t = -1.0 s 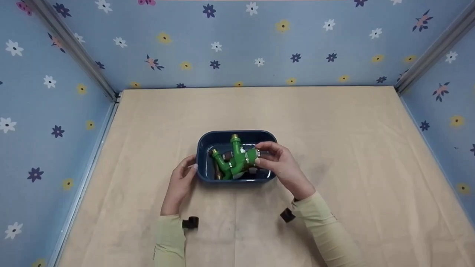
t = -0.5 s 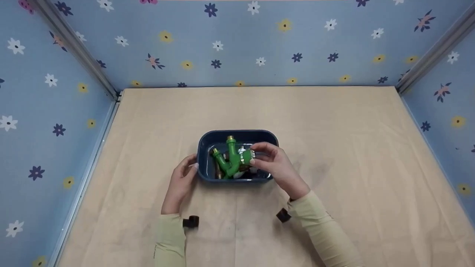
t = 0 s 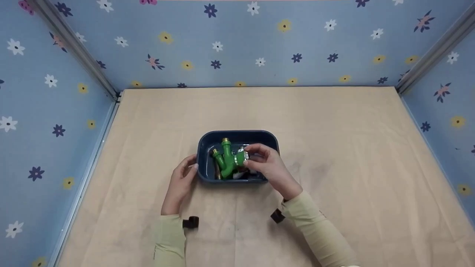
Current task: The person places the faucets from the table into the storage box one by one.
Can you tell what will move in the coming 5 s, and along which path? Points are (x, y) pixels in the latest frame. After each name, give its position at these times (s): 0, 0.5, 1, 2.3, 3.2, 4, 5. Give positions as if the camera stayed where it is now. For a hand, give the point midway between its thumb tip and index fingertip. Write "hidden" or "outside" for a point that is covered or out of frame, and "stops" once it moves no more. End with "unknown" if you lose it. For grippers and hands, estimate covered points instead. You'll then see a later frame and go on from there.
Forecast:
green faucet: (231, 160) (226, 161) (222, 162) (218, 163) (218, 164) (215, 167) (215, 168)
right hand: (238, 153) (233, 154) (227, 155) (222, 159) (221, 162) (221, 164) (237, 154)

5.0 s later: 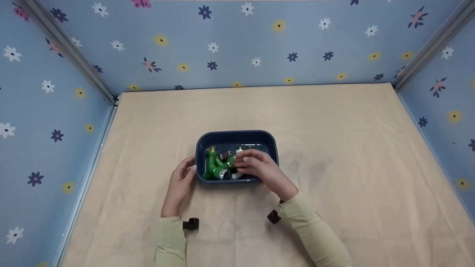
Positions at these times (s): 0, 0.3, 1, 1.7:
right hand: (235, 154) (240, 155) (261, 167) (285, 168)

